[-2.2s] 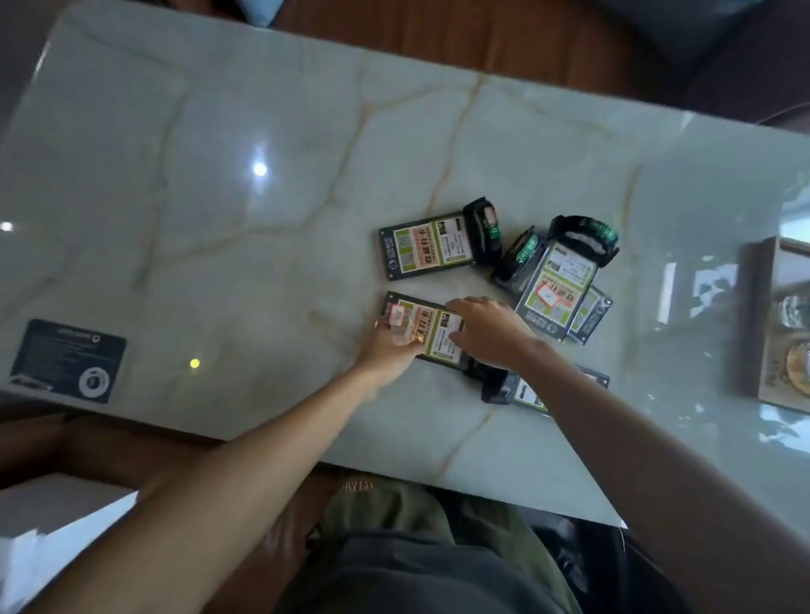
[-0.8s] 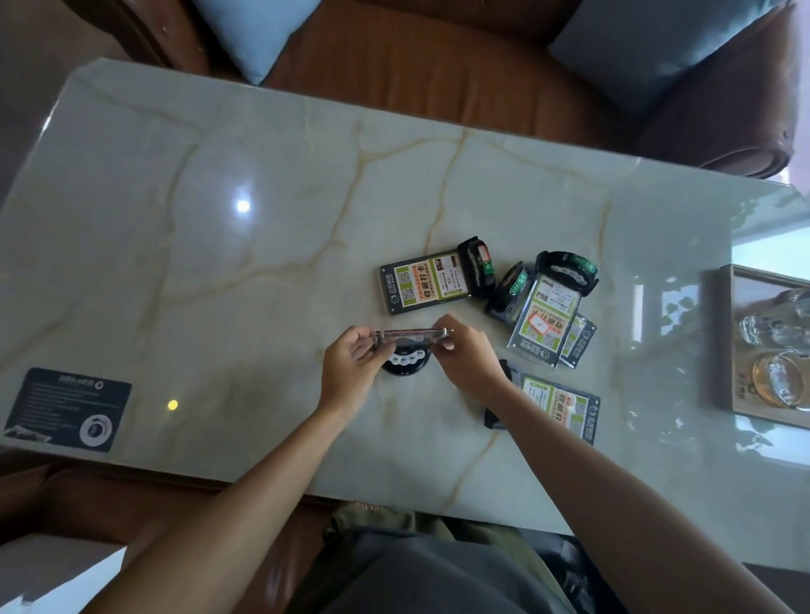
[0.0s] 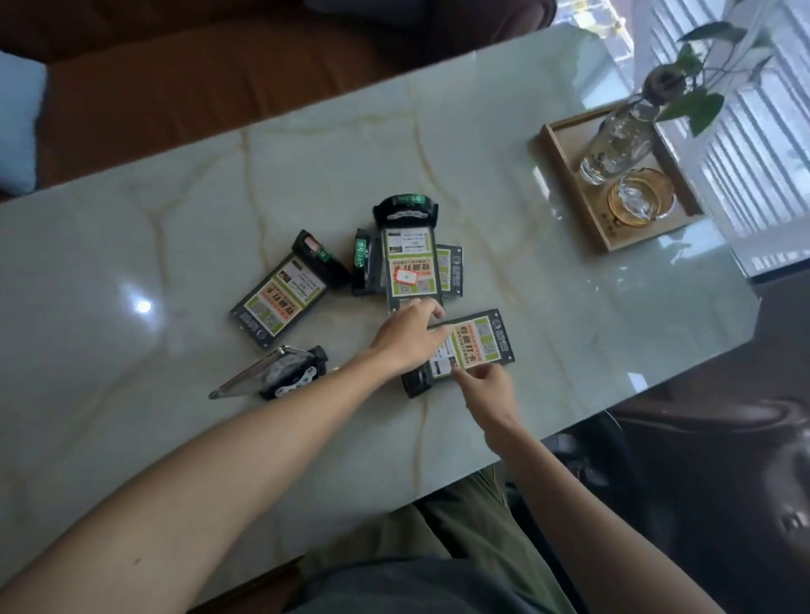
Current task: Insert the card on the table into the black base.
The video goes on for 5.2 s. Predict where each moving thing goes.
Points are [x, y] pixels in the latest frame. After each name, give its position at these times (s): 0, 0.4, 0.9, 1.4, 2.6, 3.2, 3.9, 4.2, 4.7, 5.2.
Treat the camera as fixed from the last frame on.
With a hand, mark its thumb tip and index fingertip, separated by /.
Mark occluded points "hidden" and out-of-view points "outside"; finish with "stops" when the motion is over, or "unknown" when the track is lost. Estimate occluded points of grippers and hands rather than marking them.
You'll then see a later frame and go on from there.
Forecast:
acrylic card stand with black base: [461, 349] [457, 349] [426, 351] [395, 357] stops
acrylic card stand with black base: [409, 253] [409, 253] [409, 253] [409, 253] [417, 240] [475, 171] [477, 179] stops
acrylic card stand with black base: [424, 268] [424, 268] [424, 268] [424, 268] [424, 268] [424, 268] [424, 268] [412, 256] [408, 256] [423, 230]
left hand: [448, 325]/[441, 317] [429, 363]/[429, 319] [412, 364]/[409, 358] [377, 355]/[369, 357] [443, 274]/[443, 282] [468, 163]/[462, 166] [458, 268]/[452, 286] [445, 270]/[448, 281] [425, 268]/[424, 283] [440, 239]/[448, 246]
right hand: [454, 368]/[459, 371] [458, 377]/[460, 373] [452, 358]/[451, 351] [438, 348]/[422, 345] [428, 234]/[384, 225] [482, 166]/[478, 158] [470, 258]/[470, 245] [458, 275]/[454, 259] [463, 264]/[458, 263] [460, 219]/[467, 214]

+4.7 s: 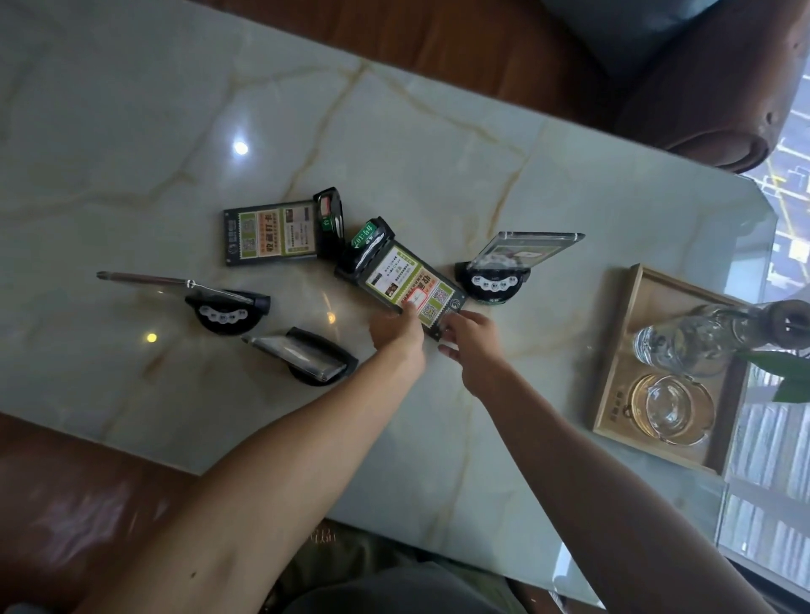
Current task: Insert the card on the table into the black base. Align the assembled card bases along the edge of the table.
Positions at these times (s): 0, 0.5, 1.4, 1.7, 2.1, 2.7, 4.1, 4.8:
acrylic card stand with black base: [510, 262] [510, 262] [510, 262] [510, 262] [510, 262] [510, 262] [510, 262] [527, 232]
acrylic card stand with black base: [402, 279] [419, 268] [408, 268] [408, 268] [408, 268] [408, 268] [408, 268] [468, 236]
acrylic card stand with black base: [283, 230] [283, 230] [283, 230] [280, 228] [283, 228] [266, 185] [276, 202] [276, 202]
left hand: [410, 300]/[402, 312] [430, 288]/[435, 300] [251, 151]/[255, 160] [223, 209]/[210, 213] [235, 224]/[219, 225] [230, 165]/[226, 149] [408, 258]/[459, 246] [493, 196]/[504, 193]
right hand: [444, 324]/[440, 320] [452, 286]/[463, 286] [310, 176]/[329, 159] [304, 213]/[334, 192] [321, 219]/[334, 219] [308, 252]/[316, 257] [525, 265]/[526, 201] [605, 201]/[588, 201]

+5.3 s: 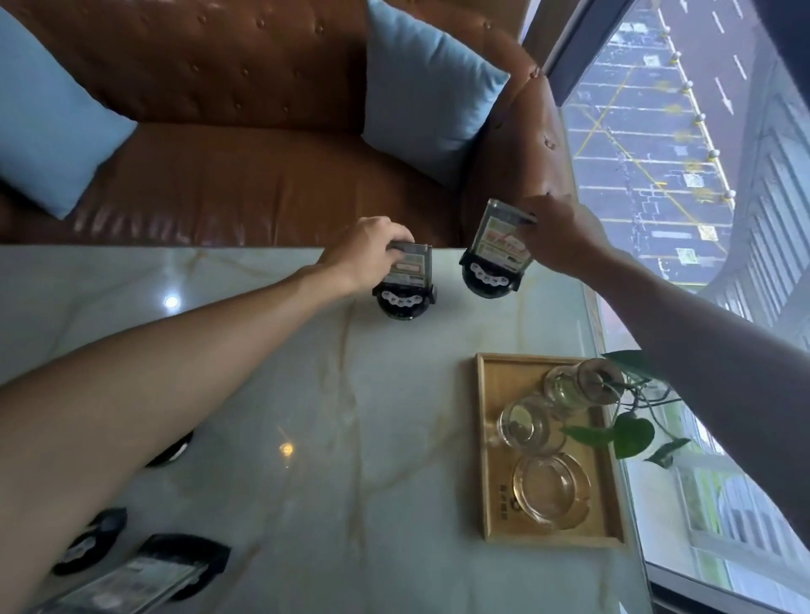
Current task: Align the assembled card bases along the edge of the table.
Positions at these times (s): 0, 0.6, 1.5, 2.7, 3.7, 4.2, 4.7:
acrylic card stand with black base: [89, 542] [89, 542] [89, 542] [60, 533] [275, 266] [288, 259] [268, 266]
acrylic card stand with black base: [499, 248] [548, 252] [566, 257] stops
acrylic card stand with black base: [406, 280] [473, 251] stops
acrylic card stand with black base: [171, 449] [171, 449] [171, 449] [104, 438] [354, 245] [373, 252] [368, 258]
left hand: [404, 250]/[415, 248] [477, 222]/[489, 219] [293, 302]/[306, 283] outside [243, 233]/[262, 230] [276, 226]/[290, 220] [150, 404]/[176, 378]
right hand: [529, 225]/[520, 224] [589, 223]/[587, 230] [422, 240]/[438, 204] [98, 406]/[99, 402] [368, 217]/[377, 233] [391, 233]/[402, 238] [283, 380]/[290, 337]

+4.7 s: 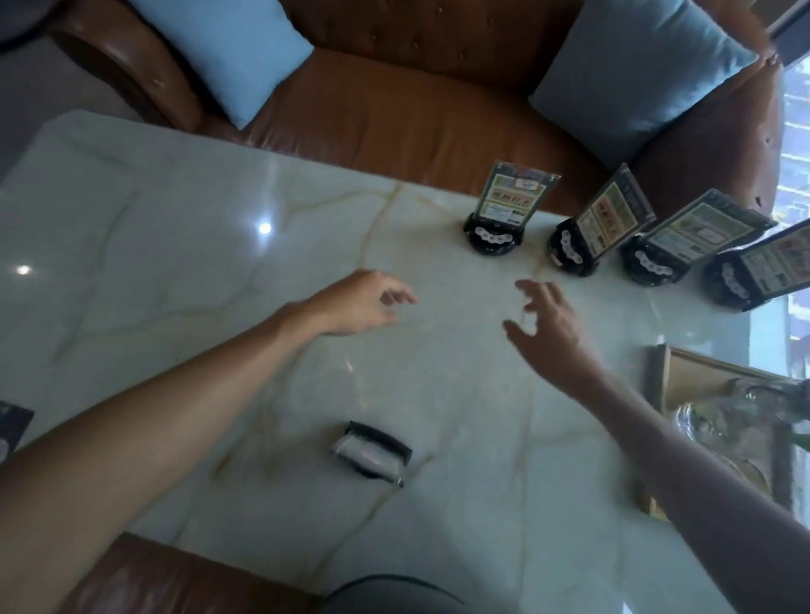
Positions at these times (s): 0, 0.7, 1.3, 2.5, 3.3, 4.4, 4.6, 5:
acrylic card stand with black base: [373, 453] [363, 463] [380, 378] [405, 206] [397, 187] stops
acrylic card stand with black base: [763, 268] [763, 268] [763, 268] [763, 268] [763, 268] [740, 261] [743, 262] [750, 257]
acrylic card stand with black base: [690, 238] [690, 238] [690, 238] [690, 238] [690, 238] [714, 249] [719, 247] [748, 236]
left hand: [390, 320]/[410, 303] [334, 465]/[346, 450] [352, 372]/[354, 368] [387, 212]/[393, 192] [574, 222]/[567, 200] [734, 233]/[755, 205] [740, 221]/[751, 222] [763, 213]/[777, 210]
right hand: [507, 327]/[519, 289] [389, 486]/[381, 462] [401, 382]/[399, 374] [426, 220]/[432, 201] [641, 221]/[630, 203] outside outside outside

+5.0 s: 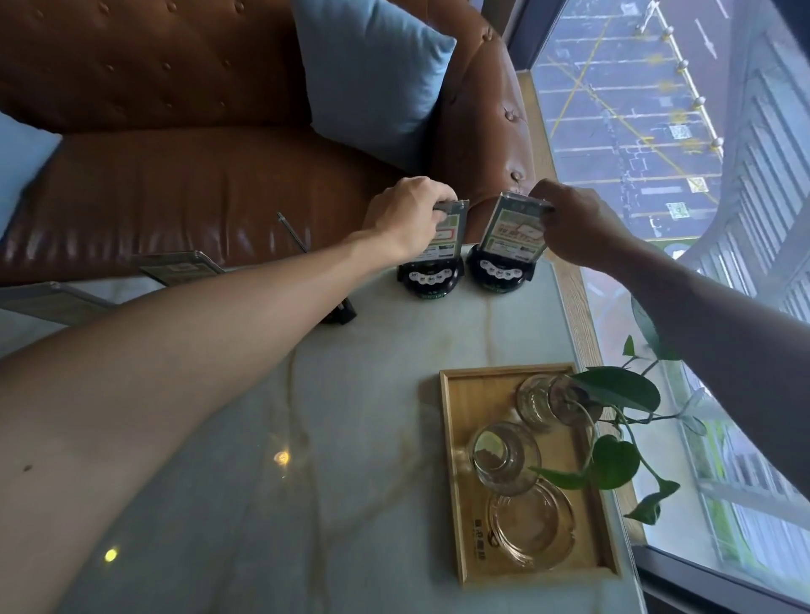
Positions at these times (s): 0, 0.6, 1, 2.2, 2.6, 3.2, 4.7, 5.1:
acrylic card stand with black base: [180, 267] [180, 267] [180, 267] [180, 267] [180, 267] [180, 267] [180, 267] [188, 294]
acrylic card stand with black base: [510, 242] [512, 240] [513, 239] [528, 225] stops
acrylic card stand with black base: [308, 253] [308, 253] [308, 253] [308, 253] [313, 272] [336, 253] [304, 260] [304, 260]
left hand: [445, 218]/[458, 211] [454, 206]/[468, 199] [456, 208]/[473, 199] [282, 241]/[322, 213] [278, 235]/[285, 229] [308, 224]/[312, 216] [150, 251]/[134, 199] [138, 273]/[147, 262]
right hand: [557, 213]/[531, 200] [561, 205]/[529, 196] [562, 205]/[529, 198] [380, 213]/[389, 157] [323, 249]/[315, 240] [352, 217]/[345, 211] [201, 251]/[205, 164] [192, 264]/[195, 256]

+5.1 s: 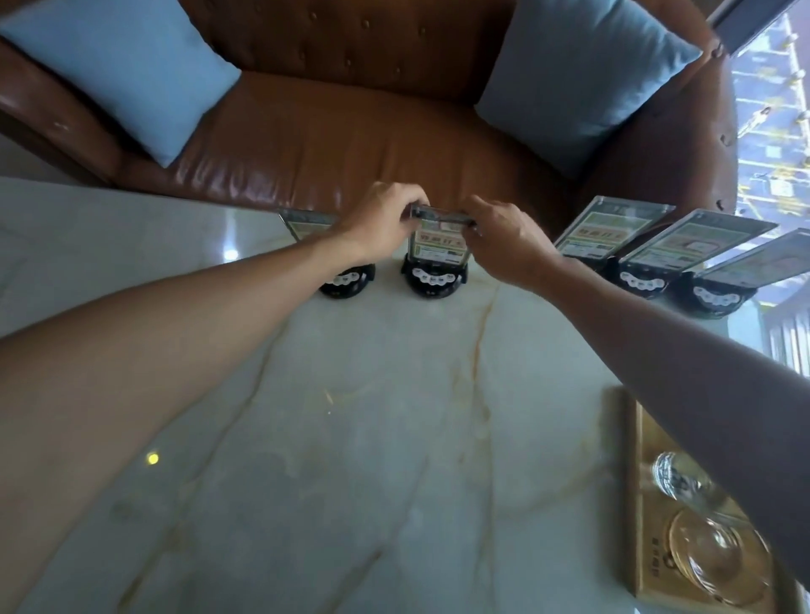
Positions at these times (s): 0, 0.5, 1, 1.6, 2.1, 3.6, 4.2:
acrylic card stand with black base: [438, 253] [474, 238] [503, 230] [513, 233] [506, 235] stops
acrylic card stand with black base: [339, 271] [339, 271] [339, 271] [339, 271] [339, 271] [327, 227] [407, 216]
left hand: [418, 224]/[425, 216] [454, 202]/[464, 197] [488, 194]/[499, 190] [503, 195]/[510, 192] [461, 193]/[460, 174] [332, 197]/[336, 194] [401, 191]/[405, 188]
right hand: [469, 227]/[466, 220] [509, 203]/[497, 198] [554, 197]/[536, 198] [569, 199]/[545, 200] [532, 194]/[534, 168] [383, 190]/[382, 193] [454, 183]/[452, 184]

